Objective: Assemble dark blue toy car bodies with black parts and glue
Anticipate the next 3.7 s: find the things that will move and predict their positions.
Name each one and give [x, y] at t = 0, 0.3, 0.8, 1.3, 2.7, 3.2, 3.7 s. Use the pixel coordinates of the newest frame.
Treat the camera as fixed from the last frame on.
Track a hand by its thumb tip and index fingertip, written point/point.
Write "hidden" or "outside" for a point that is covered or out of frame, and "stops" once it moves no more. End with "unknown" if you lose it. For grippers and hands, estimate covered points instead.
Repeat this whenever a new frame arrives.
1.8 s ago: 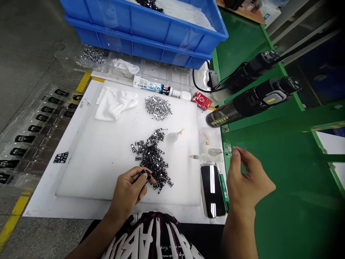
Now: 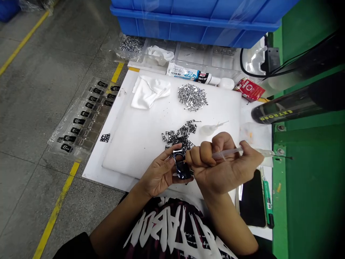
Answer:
clear glue syringe: [224, 154] [219, 153] [216, 153] [218, 155] [244, 158] [232, 163] [224, 164]
right hand: [247, 136]/[221, 153] [239, 134]/[216, 151] [235, 134]/[212, 151] [240, 138]/[212, 155] [269, 153]/[251, 153] [252, 144]/[228, 156] [246, 145]/[220, 161]

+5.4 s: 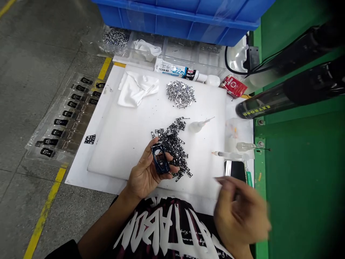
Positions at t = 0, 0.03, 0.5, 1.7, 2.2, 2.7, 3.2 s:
dark blue toy car body: [160, 159] [161, 159] [164, 162] [169, 161] [168, 161] [166, 165] [170, 171]
small black plastic part: hidden hidden [194, 170] [173, 163] [172, 162] [169, 162] hidden
left hand: [154, 153]/[159, 139] [154, 153]/[159, 139] [157, 156]/[162, 142] [163, 159]/[167, 142] [163, 160]/[166, 143] [162, 160]/[166, 146] [163, 178]/[163, 169]
right hand: [228, 178]/[239, 171] [219, 179]/[224, 172] [194, 176]/[194, 166] [181, 174]/[172, 166] [182, 175]/[172, 165] [173, 184]/[168, 163] [179, 173]/[181, 167]

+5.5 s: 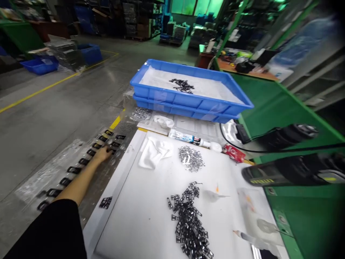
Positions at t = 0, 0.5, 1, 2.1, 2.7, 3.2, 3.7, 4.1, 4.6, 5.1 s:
dark blue toy car body: [111, 150] [97, 154] [78, 158] [187, 255] outside [186, 253] [180, 243] [182, 250] stops
white glue squeeze bottle: [211, 196] [211, 196] [211, 196] [211, 196] [211, 196] [211, 196] [211, 196] [222, 215] outside outside
small silver part: hidden hidden [202, 163] outside [184, 252] hidden hidden hidden hidden hidden

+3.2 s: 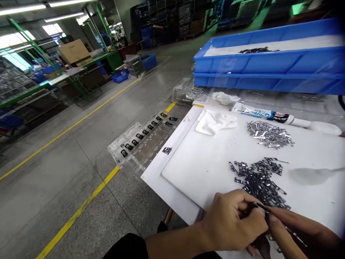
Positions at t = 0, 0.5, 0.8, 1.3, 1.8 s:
dark blue toy car body: [259, 219] [250, 205] [254, 213] stops
white glue squeeze bottle: [310, 176] [310, 176] outside outside outside
left hand: [268, 216]/[269, 216] [264, 208]/[264, 209] [266, 212]/[273, 222] [270, 212]/[277, 225] [272, 216]/[276, 224]

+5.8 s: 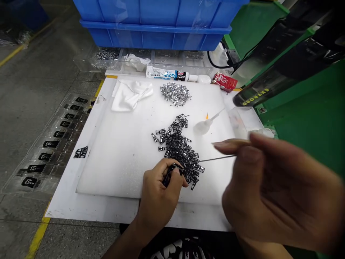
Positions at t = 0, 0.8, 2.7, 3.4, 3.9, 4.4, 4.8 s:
dark blue toy car body: [171, 173] [171, 175] [170, 174] [171, 176] [174, 174] [177, 178] [180, 173]
clear glue syringe: [245, 142] [245, 142] [245, 142] [245, 142] [245, 142] [245, 142] [261, 139]
thin metal rod: [217, 158] [198, 158] hidden hidden hidden hidden hidden
left hand: [179, 167]/[184, 173] [179, 169]/[184, 172] [179, 166]/[183, 173] [182, 167]/[185, 175] [182, 168]/[183, 171] [181, 162]/[181, 160] [174, 164]/[179, 148]
right hand: [230, 157]/[250, 130] [208, 153]/[214, 137] unknown

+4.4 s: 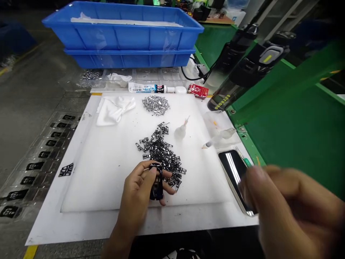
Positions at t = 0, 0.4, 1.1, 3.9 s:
clear glue syringe: [215, 141] [224, 137] [205, 150] hidden
left hand: [158, 166]/[160, 165] [152, 169]/[157, 154] [151, 170]/[153, 154] [148, 171]/[151, 153]
right hand: [230, 168]/[241, 171] [210, 138]/[212, 136] [211, 131]/[195, 149] unknown

